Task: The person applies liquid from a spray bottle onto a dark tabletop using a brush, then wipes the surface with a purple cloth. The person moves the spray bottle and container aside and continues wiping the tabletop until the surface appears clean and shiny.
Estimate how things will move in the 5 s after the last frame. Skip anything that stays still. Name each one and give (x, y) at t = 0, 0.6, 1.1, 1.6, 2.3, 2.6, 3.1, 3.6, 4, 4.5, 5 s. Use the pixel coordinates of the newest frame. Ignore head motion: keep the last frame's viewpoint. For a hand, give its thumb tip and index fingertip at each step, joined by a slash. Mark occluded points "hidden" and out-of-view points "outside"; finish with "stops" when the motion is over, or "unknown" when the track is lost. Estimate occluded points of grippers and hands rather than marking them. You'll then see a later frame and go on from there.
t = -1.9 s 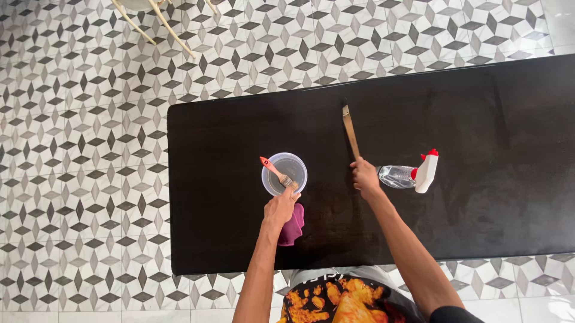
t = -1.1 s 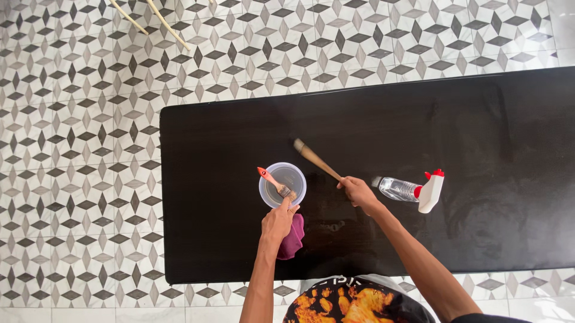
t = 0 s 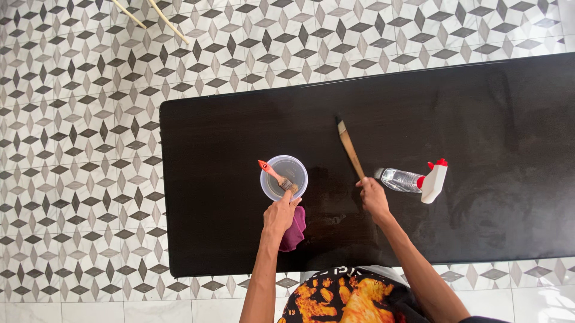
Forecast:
long wooden-handled brush: (349, 150) (314, 167) (339, 156) (356, 144) (326, 155) (320, 160) (323, 150) (343, 121) (336, 113) (312, 134) (324, 131)
round clear plastic container: (284, 178) (280, 181) stops
left hand: (299, 197)/(292, 194) (297, 200)/(290, 196) (295, 203)/(289, 200) stops
right hand: (364, 178)/(357, 187) (345, 179)/(343, 190) (365, 178)/(362, 187) (369, 177)/(365, 185) (356, 170)/(354, 181) (351, 175)/(352, 185) (351, 165)/(351, 176) (351, 147)/(351, 158) (346, 141)/(344, 155) (341, 143)/(343, 157) (350, 148)/(351, 162)

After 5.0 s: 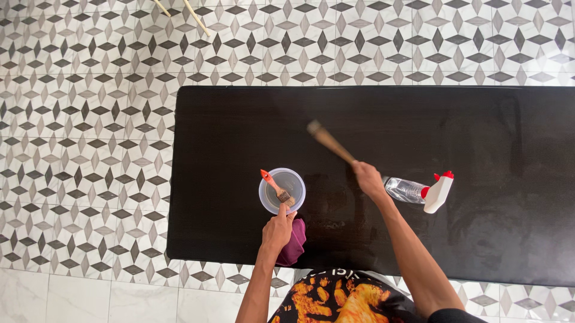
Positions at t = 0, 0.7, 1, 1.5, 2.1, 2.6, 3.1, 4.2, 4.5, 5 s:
long wooden-handled brush: (332, 143) (319, 167) (322, 164) (324, 150) (320, 134) (325, 138) (362, 130) (328, 167) (331, 168) (317, 184)
right hand: (355, 163)/(354, 177) (352, 172)/(354, 183) (352, 179)/(354, 192) (350, 167)/(352, 181) (327, 159)/(326, 175) (345, 158)/(345, 174) (359, 159)/(352, 175) (351, 186)/(351, 199) (348, 194)/(350, 210) (343, 202)/(349, 216)

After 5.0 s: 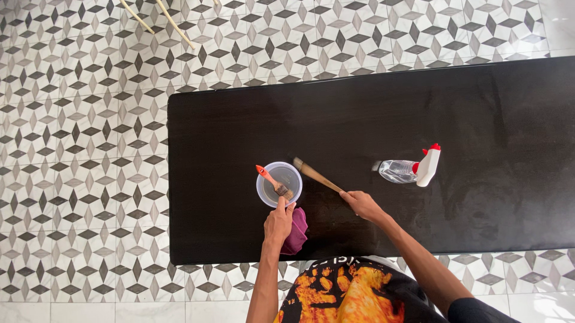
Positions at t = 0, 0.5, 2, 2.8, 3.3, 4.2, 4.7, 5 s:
long wooden-handled brush: (316, 176) (322, 182) (339, 164) (325, 190) (330, 192) (342, 166) (335, 176) (343, 172)
round clear plastic container: (279, 185) (280, 186) (272, 195) (272, 193) (270, 195) (269, 194) (263, 192) (257, 185)
small orange-handled brush: (273, 181) (274, 183) (267, 192) (266, 190) (265, 193) (263, 191) (258, 190) (251, 181)
purple cloth: (296, 231) (296, 235) (291, 243) (291, 240) (292, 240) (290, 237) (285, 237) (278, 243)
left hand: (293, 203)/(286, 203) (293, 204)/(286, 205) (286, 214)/(279, 215) (285, 212)/(278, 213) (285, 211)/(279, 213) (284, 210)/(278, 213) (278, 208)/(271, 205) (275, 217)/(260, 197)
right hand: (343, 190)/(350, 205) (347, 196)/(352, 212) (360, 186)/(360, 198) (351, 209)/(355, 222) (355, 209)/(363, 224) (358, 193)/(363, 210) (353, 197)/(358, 203) (361, 199)/(365, 205)

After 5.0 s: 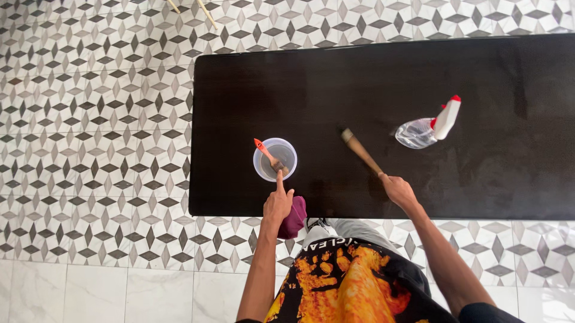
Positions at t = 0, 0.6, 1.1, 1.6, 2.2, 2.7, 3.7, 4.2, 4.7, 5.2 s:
long wooden-handled brush: (361, 152) (361, 180) (348, 187) (340, 166) (330, 165) (329, 167) (333, 171) (346, 177) (359, 178) (367, 181)
purple cloth: (294, 218) (287, 217) (285, 215) (279, 217) (286, 207) (289, 208) (289, 213) (288, 217) (286, 219) (277, 218)
left hand: (292, 192)/(277, 172) (287, 184)/(274, 177) (283, 183)/(270, 178) (279, 185)/(269, 183) (280, 178)/(272, 178) (278, 183)/(274, 179) (274, 189)/(273, 186) (275, 190)/(275, 186) (281, 193)/(282, 189) (280, 190)/(281, 186)
right hand: (379, 179)/(382, 186) (369, 204)/(371, 218) (358, 217)/(357, 225) (351, 198)/(352, 189) (362, 181)/(358, 177) (358, 178)/(355, 181) (366, 171)/(364, 177) (380, 178)/(375, 183) (390, 199)/(384, 203) (382, 214)/(376, 213)

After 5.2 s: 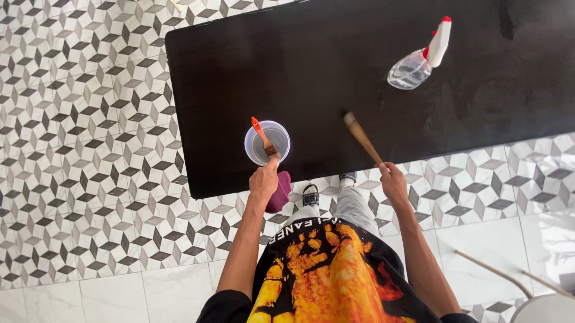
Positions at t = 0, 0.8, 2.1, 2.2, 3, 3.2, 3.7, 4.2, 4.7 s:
long wooden-handled brush: (361, 137) (327, 187) (379, 180) (356, 183) (290, 162) (288, 163) (364, 170) (356, 185) (350, 189)
round clear plastic container: (267, 143) (257, 142) (272, 147) (273, 147) (281, 147) (282, 147) (272, 152) stops
small orange-handled brush: (264, 138) (253, 138) (268, 143) (269, 142) (275, 141) (277, 141) (270, 147) stops
purple cloth: (280, 192) (275, 191) (283, 196) (284, 195) (288, 191) (287, 192) (291, 199) stops
left hand: (277, 164)/(278, 160) (270, 160)/(271, 154) (286, 164)/(285, 160) (286, 165)/(286, 162) (276, 167)/(274, 166) (278, 170)/(275, 165) (287, 174)/(283, 167) (288, 169)/(282, 166) (289, 168)/(282, 166)
right hand: (381, 166)/(376, 167) (359, 206)/(352, 209) (386, 214)/(375, 218) (377, 214)/(367, 219) (311, 169)/(313, 168) (307, 171)/(308, 168) (390, 201)/(382, 195) (373, 217)/(368, 215) (374, 214)/(366, 214)

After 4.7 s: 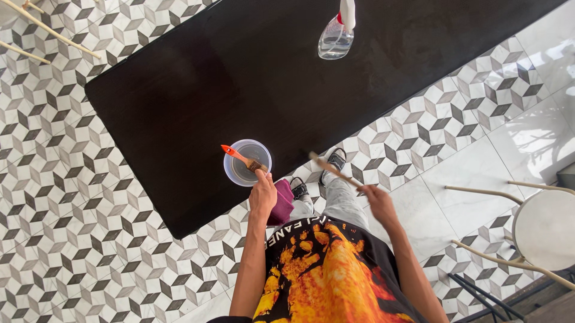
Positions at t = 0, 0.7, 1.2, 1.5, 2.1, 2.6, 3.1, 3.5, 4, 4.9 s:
long wooden-handled brush: (335, 171) (353, 166) (332, 162) (325, 156) (349, 120) (330, 108) (297, 113) (296, 98) (281, 123) (307, 118)
round clear plastic container: (247, 162) (246, 165) (241, 159) (237, 163) (234, 164) (233, 166) (235, 166) stops
small orange-handled brush: (243, 159) (241, 161) (236, 155) (232, 158) stops
purple cloth: (281, 202) (281, 205) (270, 202) (265, 205) (266, 200) (268, 198) (271, 196) stops
left hand: (270, 174)/(263, 174) (269, 176)/(262, 176) (262, 176)/(255, 176) (258, 177)/(251, 177) stops
right hand: (364, 187)/(358, 190) (367, 191)/(363, 200) (350, 191)/(349, 202) (354, 174)/(357, 185) (365, 147)/(366, 158) (346, 135)/(349, 142) (325, 128)/(330, 134) (325, 111)/(332, 117) (312, 115)/(319, 119) (337, 124)/(345, 136)

